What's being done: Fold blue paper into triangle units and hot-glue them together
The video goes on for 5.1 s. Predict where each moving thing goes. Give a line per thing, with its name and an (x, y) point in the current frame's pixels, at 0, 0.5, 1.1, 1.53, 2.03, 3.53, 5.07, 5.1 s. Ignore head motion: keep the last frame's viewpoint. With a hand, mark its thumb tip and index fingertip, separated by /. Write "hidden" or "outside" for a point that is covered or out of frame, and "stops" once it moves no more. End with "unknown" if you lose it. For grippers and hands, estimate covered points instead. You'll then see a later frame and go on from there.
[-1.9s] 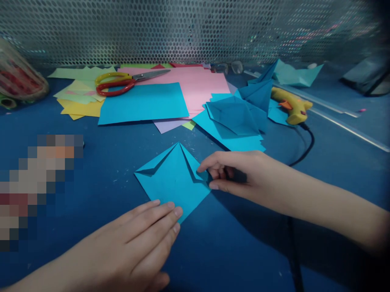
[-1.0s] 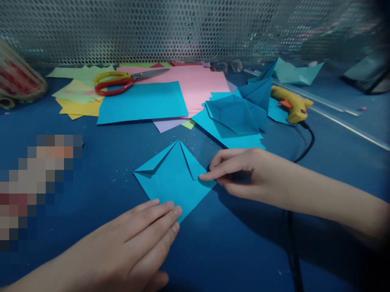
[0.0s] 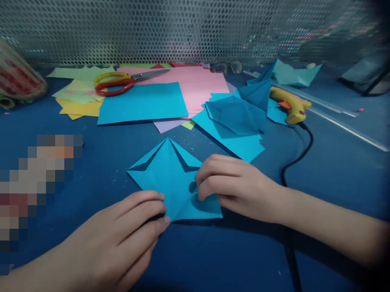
left hand: (141, 227)/(172, 226) (138, 231)/(169, 228) (137, 230)/(181, 221) (141, 239)/(181, 226) (146, 255)/(176, 226) (156, 231)/(187, 224) (160, 270)/(183, 240) (159, 268)/(182, 240)
right hand: (210, 181)/(203, 203) (197, 206)/(206, 205) (189, 190)/(208, 200) (190, 188)/(211, 200) (192, 186)/(214, 199) (194, 180)/(212, 194) (207, 188)/(214, 191) (208, 187)/(214, 194)

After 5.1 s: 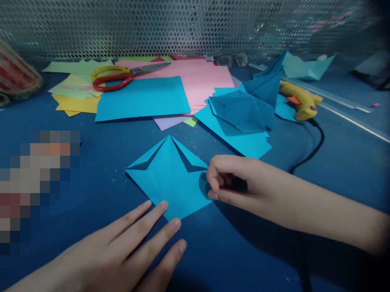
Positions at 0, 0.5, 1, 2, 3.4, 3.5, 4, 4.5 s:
blue folded paper: (170, 178) (170, 178) (182, 188) (187, 196) (188, 193) (188, 190) (180, 193) (178, 197)
left hand: (161, 276)/(185, 245) (145, 234)/(170, 220) (156, 253)/(187, 248) (147, 216)/(167, 195) (157, 217)/(168, 199) (149, 210)/(166, 198) (115, 220)/(156, 214) (147, 216)/(155, 197)
right hand: (213, 189)/(220, 196) (197, 220)/(197, 200) (207, 206)/(194, 209) (221, 186)/(215, 197) (223, 192)/(208, 194) (230, 190)/(209, 189) (217, 196)/(205, 209) (217, 197)/(197, 193)

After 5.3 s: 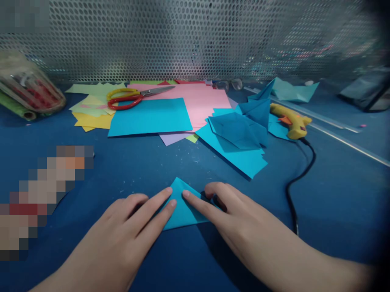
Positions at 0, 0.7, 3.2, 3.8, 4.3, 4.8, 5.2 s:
blue folded paper: (182, 208) (181, 208) (178, 226) (169, 251) (174, 223) stops
left hand: (127, 227)/(176, 204) (147, 233)/(174, 211) unknown
right hand: (225, 210)/(185, 194) (219, 207)/(180, 194) (197, 221)/(197, 224) (187, 226)/(183, 232) (197, 208)/(187, 211) (200, 204)/(179, 211) (196, 202)/(185, 212)

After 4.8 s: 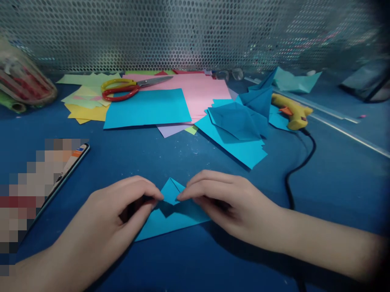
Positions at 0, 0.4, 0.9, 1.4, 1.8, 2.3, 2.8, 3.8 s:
blue folded paper: (172, 213) (175, 211) (174, 210) (175, 208) (173, 209) (173, 208) (173, 207) (174, 205)
left hand: (151, 198)/(162, 206) (157, 202)/(162, 204) (154, 197)/(154, 207) (148, 205)/(156, 205) (141, 212)/(160, 213) (126, 233)/(165, 221) (145, 250)/(167, 225) (151, 250)/(173, 224)
right hand: (199, 194)/(178, 202) (194, 192)/(184, 202) (192, 196)/(176, 189) (200, 193)/(181, 207) (197, 200)/(183, 210) (195, 209)/(182, 213) (193, 214)/(192, 219) (196, 216)/(186, 216)

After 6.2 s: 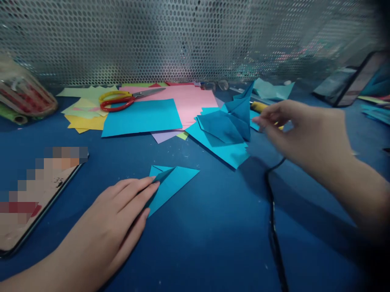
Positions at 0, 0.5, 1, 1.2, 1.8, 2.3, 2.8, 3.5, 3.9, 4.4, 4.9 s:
yellow hot glue gun: (262, 108) (274, 116) (301, 94) (331, 76) (273, 121) (215, 167) (206, 171) (205, 173) (208, 172) (218, 177) (216, 168)
left hand: (144, 212)/(162, 188) (141, 208)/(159, 184) (137, 208)/(162, 192) (134, 207)/(169, 191) (137, 212)/(159, 202) (150, 223)/(173, 204) (146, 217)/(171, 204) stops
right hand: (256, 116)/(261, 123) (273, 111)/(288, 127) (287, 104)/(286, 103) (289, 107)/(301, 104) (258, 143)/(260, 142) (214, 172)/(227, 175) (209, 176)/(222, 178) (206, 177)/(222, 180) (210, 176)/(224, 180) (218, 174)/(237, 181) (222, 164)/(236, 175)

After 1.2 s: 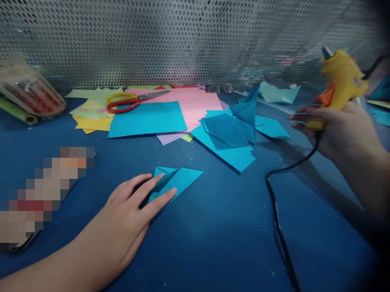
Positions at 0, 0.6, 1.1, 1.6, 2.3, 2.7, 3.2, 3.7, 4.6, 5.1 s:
yellow hot glue gun: (340, 81) (282, 125) (224, 169) (214, 174) (214, 176) (217, 175) (227, 180) (226, 171) (219, 184) (218, 183)
left hand: (140, 208)/(174, 193) (143, 212)/(165, 203) (155, 223)/(178, 206) (152, 217)/(177, 205) (150, 216)/(173, 204) stops
right hand: (295, 110)/(308, 108) (265, 146)/(266, 145) (220, 175)/(233, 178) (214, 178)/(228, 181) (211, 179)/(228, 183) (216, 179)/(230, 183) (224, 177)/(243, 184) (228, 167)/(242, 178) (221, 174)/(235, 187) (223, 174)/(236, 185)

